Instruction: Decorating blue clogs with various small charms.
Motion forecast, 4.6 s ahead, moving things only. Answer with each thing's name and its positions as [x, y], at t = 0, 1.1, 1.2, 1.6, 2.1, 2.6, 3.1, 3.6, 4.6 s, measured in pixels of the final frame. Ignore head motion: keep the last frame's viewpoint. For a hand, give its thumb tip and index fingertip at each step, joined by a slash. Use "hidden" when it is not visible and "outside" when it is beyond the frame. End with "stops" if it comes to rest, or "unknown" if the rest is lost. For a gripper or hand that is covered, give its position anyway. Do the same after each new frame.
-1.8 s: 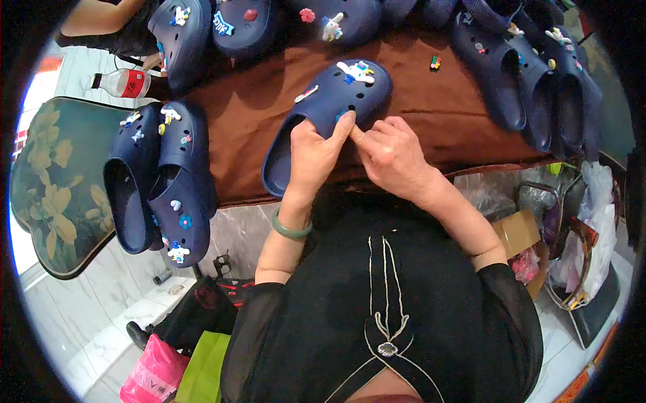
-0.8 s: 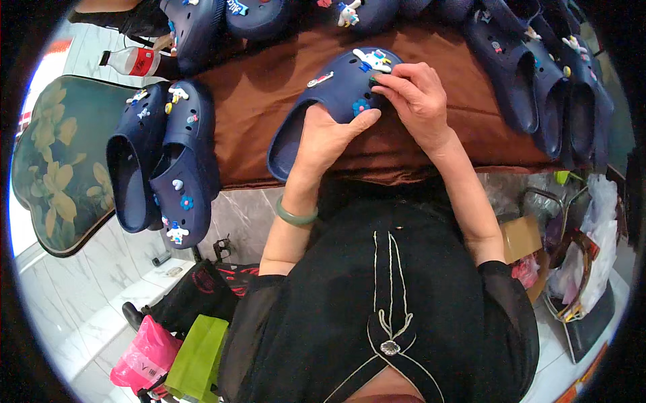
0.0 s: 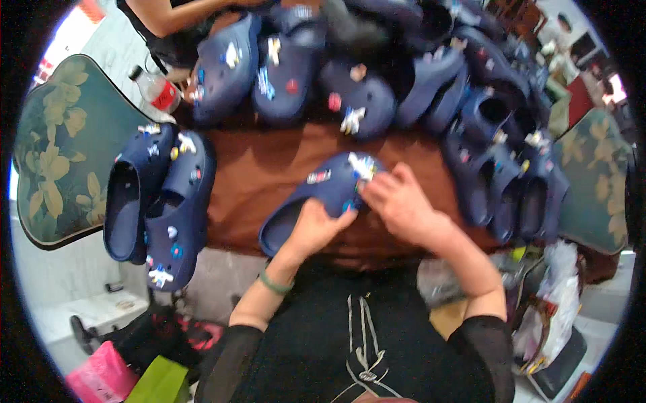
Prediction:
multicolored block charm: [360, 186] [376, 203] [377, 198] [375, 199] [372, 201] [376, 197] [375, 197] stops
left hand: [358, 212]/[355, 190] [366, 226]/[364, 201] [368, 226]/[364, 203] [369, 228]/[365, 209] [365, 216]/[361, 199] [368, 221]/[351, 220] [363, 214]/[361, 191] unknown
right hand: [383, 208]/[366, 188] [380, 204]/[382, 193] [382, 202]/[385, 174] [377, 206]/[376, 156] [377, 204]/[373, 159] [376, 198]/[378, 155] [399, 173]/[402, 158] [408, 176]/[404, 175] [407, 177]/[404, 178]

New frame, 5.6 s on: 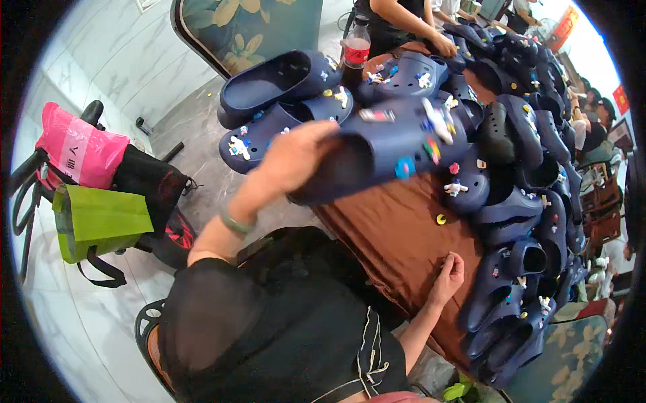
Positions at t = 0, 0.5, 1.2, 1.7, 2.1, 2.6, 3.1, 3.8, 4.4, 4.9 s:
navy clog with blue flower charm: [382, 147] [392, 164] [251, 150] [222, 103] [254, 110] [265, 97] [265, 81] stops
multicolored block charm: [432, 150] [428, 163] [216, 122] [184, 101] [250, 110] [261, 100] [230, 79] [244, 75] stops
navy clog with white dog charm: [517, 334] [517, 334] [517, 334] [517, 334] [517, 334] [517, 334] [517, 334] [517, 334] [526, 340] [386, 241]
white cartoon dog charm: [545, 304] [545, 304] [545, 304] [545, 304] [545, 304] [545, 304] [545, 304] [545, 304] [559, 318] [430, 248]
round yellow charm: [524, 315] [524, 315] [524, 315] [524, 315] [524, 315] [524, 315] [524, 315] [524, 315] [529, 328] [398, 221]
small pink and blue charm: hidden hidden hidden hidden hidden hidden hidden hidden [553, 337] [417, 260]
small pink and white charm: hidden hidden hidden hidden hidden hidden hidden hidden [539, 357] [398, 266]
left hand: [337, 149]/[338, 136] [341, 191]/[342, 160] [200, 167]/[206, 126] [203, 130]/[188, 116] [252, 129]/[225, 110] [223, 111]/[205, 87] [206, 92]/[207, 73] [406, 257]/[420, 251] [438, 328]/[465, 309] [374, 224]/[392, 213]
right hand: [450, 256]/[447, 255] [349, 243]/[408, 201] [325, 178]/[329, 135] [334, 70]/[333, 59] [307, 62]/[302, 56] [301, 70]/[300, 60] [337, 156]/[336, 149] [477, 355]/[487, 359] [488, 375]/[498, 376] [447, 279]/[450, 274]

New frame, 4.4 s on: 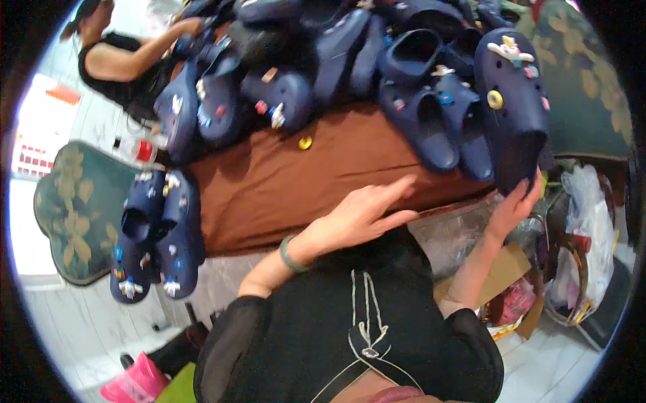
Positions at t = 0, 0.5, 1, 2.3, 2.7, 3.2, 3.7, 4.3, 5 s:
navy clog with white dog charm: [512, 106] [300, 212] [279, 193] [273, 182] [282, 193] [280, 180] [288, 181] [288, 181] [296, 190]
white cartoon dog charm: [510, 51] [327, 172] [305, 170] [347, 145] stops
round yellow charm: [305, 143] [305, 143] [350, 136] stops
round yellow charm: [495, 99] [290, 189] [273, 173] [269, 161] [280, 171] [271, 167] [281, 161] [283, 160] [290, 166]
small pink and blue charm: [531, 72] [327, 194] [293, 191] [297, 165] [306, 158] [316, 148] hidden hidden hidden
small pink and white charm: [545, 103] [322, 217] [280, 207] [288, 186] [300, 195] [294, 184] [308, 181] [308, 180] hidden
left hand: [407, 217]/[407, 174] [271, 220]/[272, 196] [245, 204]/[244, 199] [278, 191]/[285, 164] [290, 200]/[294, 178] [291, 185]/[294, 183] [300, 181]/[305, 177] [300, 179]/[305, 179] [294, 174]/[306, 188]
right hand: [522, 177]/[533, 164] [367, 172]/[364, 166] [353, 139]/[354, 128] [306, 174]/[293, 153] [308, 176]/[300, 168] [324, 143]/[317, 144] [313, 188]/[303, 168] [310, 183]/[310, 177] [356, 135]/[358, 126]

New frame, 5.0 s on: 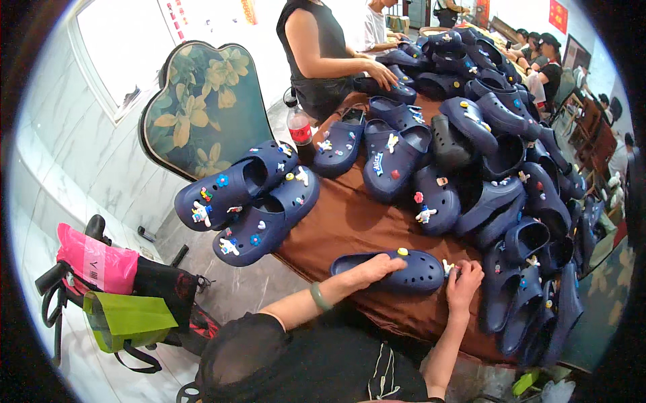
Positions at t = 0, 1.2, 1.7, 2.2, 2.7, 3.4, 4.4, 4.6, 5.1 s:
navy clog with white dog charm: [392, 271] [390, 272] [388, 277] [382, 282] [386, 276] [382, 277] [396, 274] stops
white cartoon dog charm: [447, 268] [447, 268] [447, 268] [447, 268] [447, 268] [447, 268] [447, 268] [449, 269] [435, 274]
round yellow charm: [402, 252] [402, 253] [397, 261] [401, 268] hidden hidden [473, 278] stops
left hand: [407, 261]/[403, 276] [398, 278]/[400, 271] [390, 294]/[396, 273] [393, 299]/[401, 274] [394, 290]/[401, 272] [395, 288]/[403, 277] [389, 261]/[394, 261] [399, 269]/[405, 269] [396, 276]/[404, 281]
right hand: [458, 267]/[464, 262] [395, 258]/[401, 252] [392, 267]/[397, 258] [398, 277]/[400, 262] [397, 266]/[402, 257] [398, 270]/[407, 262] [470, 278]/[476, 271] [451, 277]/[457, 267] [439, 281]/[442, 270]

